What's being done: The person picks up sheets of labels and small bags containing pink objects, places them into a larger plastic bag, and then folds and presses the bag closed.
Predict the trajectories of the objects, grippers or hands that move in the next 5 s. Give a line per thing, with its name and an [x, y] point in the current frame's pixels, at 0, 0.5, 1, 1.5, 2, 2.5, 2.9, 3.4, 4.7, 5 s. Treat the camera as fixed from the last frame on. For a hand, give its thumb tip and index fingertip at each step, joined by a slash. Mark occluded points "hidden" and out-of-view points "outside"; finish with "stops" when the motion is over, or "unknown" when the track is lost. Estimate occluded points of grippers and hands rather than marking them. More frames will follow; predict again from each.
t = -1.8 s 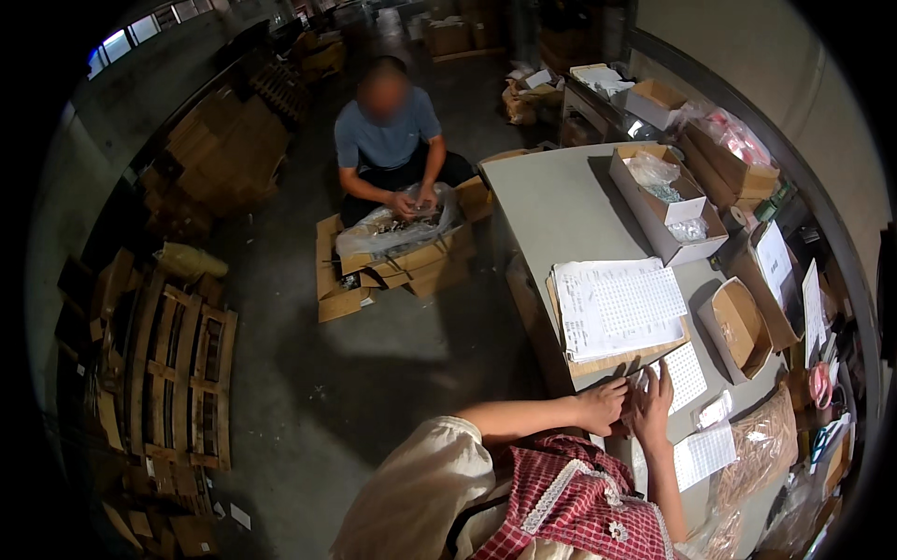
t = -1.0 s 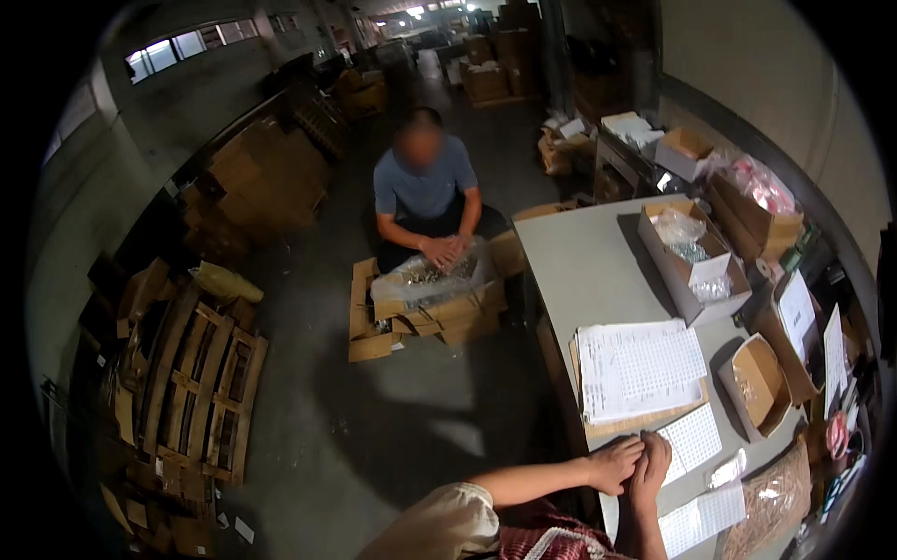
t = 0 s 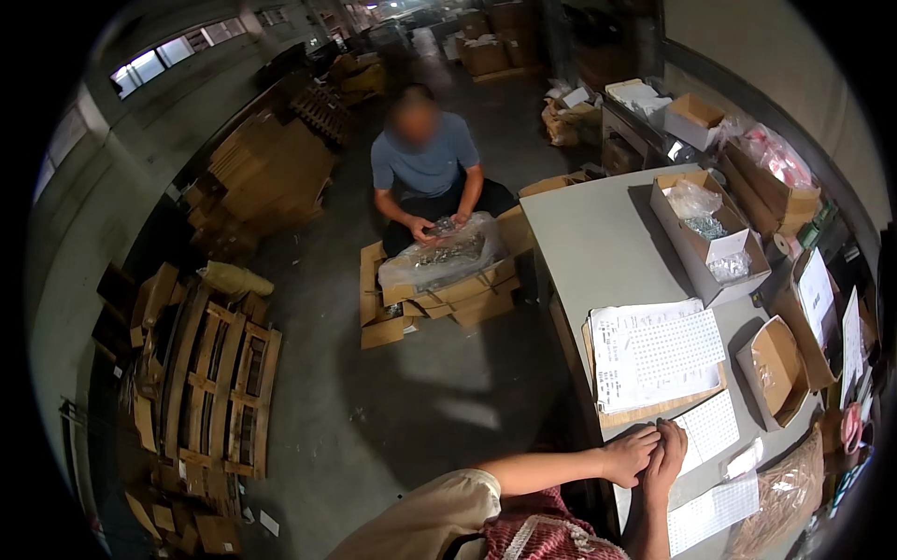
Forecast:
white label sheet: [673, 442] [673, 442] [673, 442] [680, 450] [688, 450] [689, 442] [671, 476] [693, 486] [656, 347] [676, 360]
bundle of small pink-striped zip bags: [743, 459] [743, 459] [743, 459] [743, 459] [743, 459] [743, 459] [743, 459] [743, 459] [748, 453] [729, 481]
clear plastic wrapper with red print: [743, 459] [743, 459] [743, 459] [743, 459] [743, 459] [743, 459] [743, 459] [743, 459] [746, 454] [731, 482]
left hand: [636, 479]/[655, 455] [653, 471]/[674, 446] [647, 459]/[676, 435] [654, 456]/[681, 442] [672, 455]/[672, 452] [636, 469]/[651, 471] [669, 440]/[680, 437] [693, 453]/[696, 457] [638, 332]/[646, 311] [682, 380]/[696, 366]
right hand: [662, 443]/[662, 427] [665, 486]/[692, 475] [647, 482]/[675, 481] [675, 482]/[681, 469] [695, 469]/[670, 471] [701, 463]/[692, 455] [682, 520]/[676, 515] [660, 522]/[665, 512] [726, 468]/[741, 453] [726, 495]/[732, 487]

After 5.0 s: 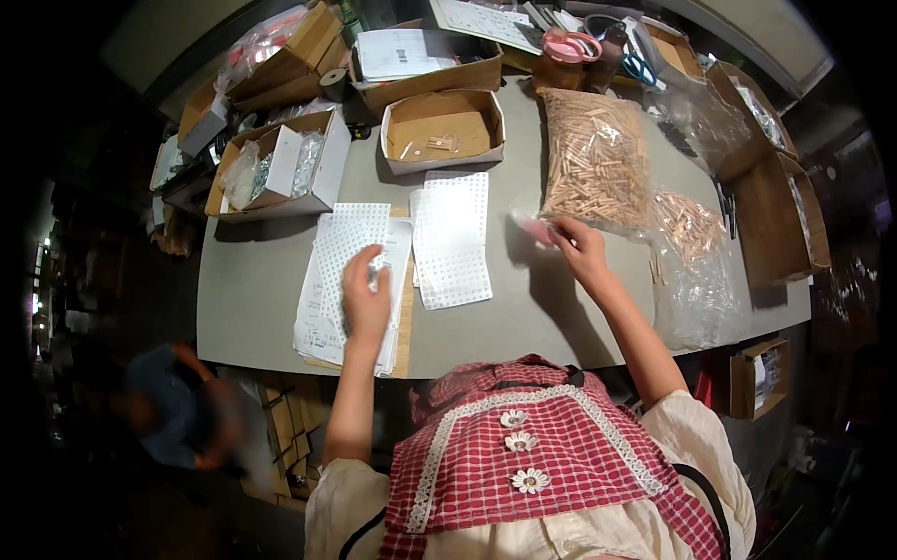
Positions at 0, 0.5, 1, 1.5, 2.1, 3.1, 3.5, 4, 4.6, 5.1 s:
bundle of small pink-striped zip bags: [537, 228] [529, 290] [512, 292] [508, 293] [521, 300] [529, 291] [522, 287] [531, 287] [530, 279] [514, 290]
clear plastic wrapper with red print: [537, 228] [531, 290] [513, 292] [508, 294] [519, 300] [526, 291] [515, 289] [520, 290] [499, 282] [496, 289]
left hand: [388, 273]/[379, 250] [516, 302]/[517, 267] [491, 307]/[495, 272] [487, 300]/[489, 252] [513, 303]/[498, 240] [523, 296]/[502, 245] [507, 292]/[505, 281] [512, 294]/[505, 288] [467, 284]/[471, 283] [503, 293]/[487, 284]
right hand: [552, 236]/[546, 225] [579, 278]/[570, 270] [555, 285]/[545, 274] [544, 302]/[536, 289] [534, 308]/[529, 303] [537, 297]/[526, 277] [534, 297]/[526, 285] [543, 290]/[529, 266] [546, 283]/[533, 260] [524, 303]/[510, 279]

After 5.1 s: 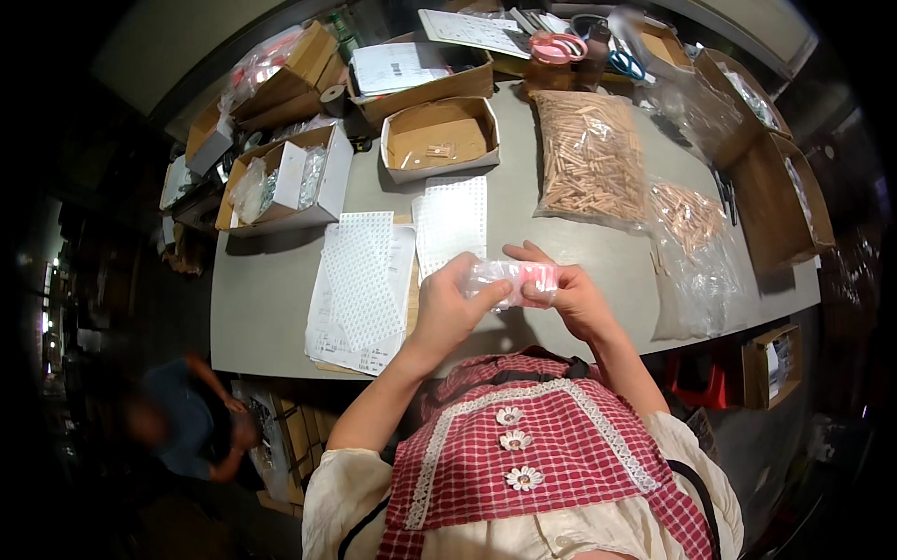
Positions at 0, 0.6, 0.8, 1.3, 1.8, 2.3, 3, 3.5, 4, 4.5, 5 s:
bundle of small pink-striped zip bags: [516, 283] [549, 268] [544, 272] [559, 270] [536, 246] [508, 255] [513, 251] [533, 256] stops
clear plastic wrapper with red print: [498, 281] [525, 264] [523, 266] [527, 266] [390, 269] [377, 391] [356, 341] [358, 255] [364, 178] stops
left hand: [505, 285]/[490, 279] [501, 258]/[497, 262] [522, 267]/[521, 267] [492, 236]/[503, 239] [361, 289]/[367, 277] [375, 397]/[371, 387] [340, 360]/[335, 349] [369, 204]/[358, 181] [360, 263]/[345, 240] [383, 320]/[349, 299] [364, 325]/[325, 304]
right hand: [525, 294]/[512, 273] [553, 277]/[550, 247] [552, 282]/[554, 252] [585, 277]/[567, 240] [545, 244]/[535, 238] [512, 247]/[504, 239] [521, 276]/[516, 229] [579, 249]/[588, 226] [589, 254]/[589, 239] [554, 310]/[572, 268] [579, 296]/[589, 265]

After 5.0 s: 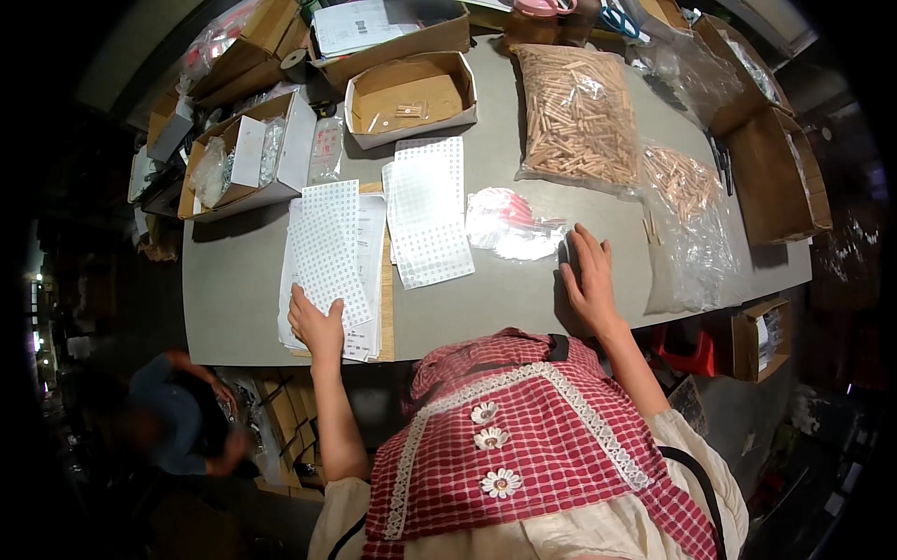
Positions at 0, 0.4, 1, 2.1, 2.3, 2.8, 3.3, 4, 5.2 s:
white label sheet: [428, 221] [428, 221] [428, 221] [432, 235] [459, 239] [480, 239] [473, 240] [470, 243] [463, 246]
left hand: [337, 305]/[294, 286] [335, 296]/[295, 279] [421, 282]/[385, 267] [402, 288]/[405, 270] [433, 294]/[439, 269] [462, 303]/[461, 274] [461, 311]/[453, 280] [457, 304]/[453, 281] [460, 294]/[457, 267]
right hand: [566, 266]/[577, 232] [558, 233]/[572, 205] [568, 255]/[574, 227] [554, 260]/[557, 233] [542, 264]/[536, 249] [519, 275]/[515, 252] [514, 277]/[506, 256] [511, 284]/[503, 261] [515, 300]/[499, 263]

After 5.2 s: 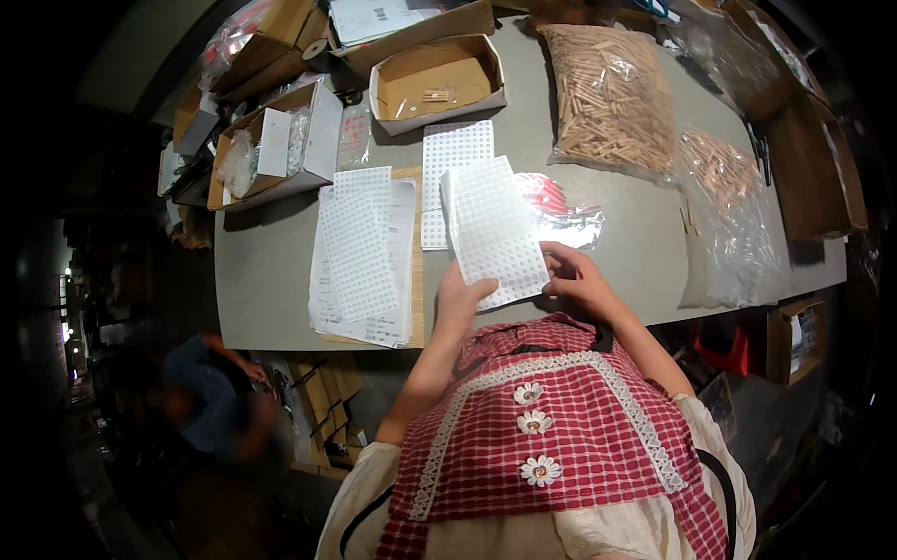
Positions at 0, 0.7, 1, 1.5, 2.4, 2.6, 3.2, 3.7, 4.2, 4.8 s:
white label sheet: [360, 255] [360, 255] [360, 255] [360, 255] [360, 255] [360, 255] [360, 255] [356, 257] [392, 258] [472, 267]
white label sheet: [495, 232] [499, 235] [501, 237] [506, 237] [513, 240] [514, 239] [500, 243] [446, 206] [462, 190] [462, 190]
left hand: [492, 282]/[488, 254] [493, 283]/[488, 254] [493, 285]/[489, 257] [494, 287]/[491, 258] [499, 288]/[490, 262] [500, 288]/[491, 263] [400, 268]/[376, 252] [372, 269]/[319, 258] [367, 280]/[374, 252] [438, 269]/[452, 255]
right hand: [547, 289]/[531, 250] [546, 284]/[532, 247] [548, 278]/[534, 243] [548, 276]/[535, 245] [550, 267]/[541, 244] [549, 266]/[543, 242] [544, 258]/[537, 234] [489, 205]/[489, 179] [473, 214]/[474, 184] [521, 216]/[515, 214]

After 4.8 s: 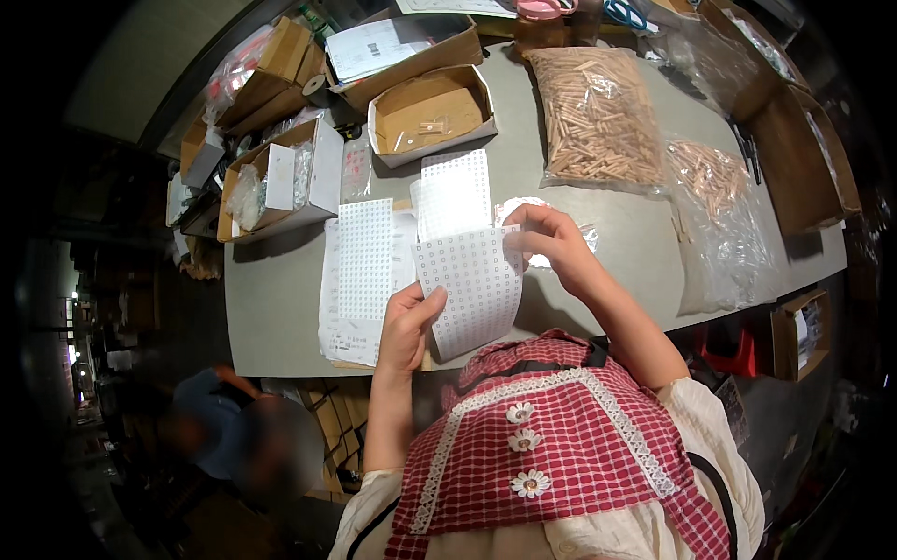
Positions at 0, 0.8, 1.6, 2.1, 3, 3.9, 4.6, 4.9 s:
white label sheet: [471, 290] [487, 293] [499, 316] [515, 315] [518, 310] [508, 299] [493, 281] [483, 277]
single small clear zip bag: hidden hidden hidden hidden hidden [581, 239] [487, 110] [495, 211]
left hand: [440, 294]/[454, 281] [456, 287]/[470, 276] [478, 299]/[485, 277] [498, 289]/[494, 284] [508, 277]/[505, 275] [485, 258]/[484, 255] [471, 235]/[470, 233] [469, 231]/[471, 233]
right hand: [514, 240]/[509, 238] [532, 265]/[524, 234] [514, 308]/[509, 283] [526, 288]/[532, 274] [534, 285]/[539, 270] [598, 245]/[598, 229] [500, 127]/[498, 125] [488, 195]/[487, 184]

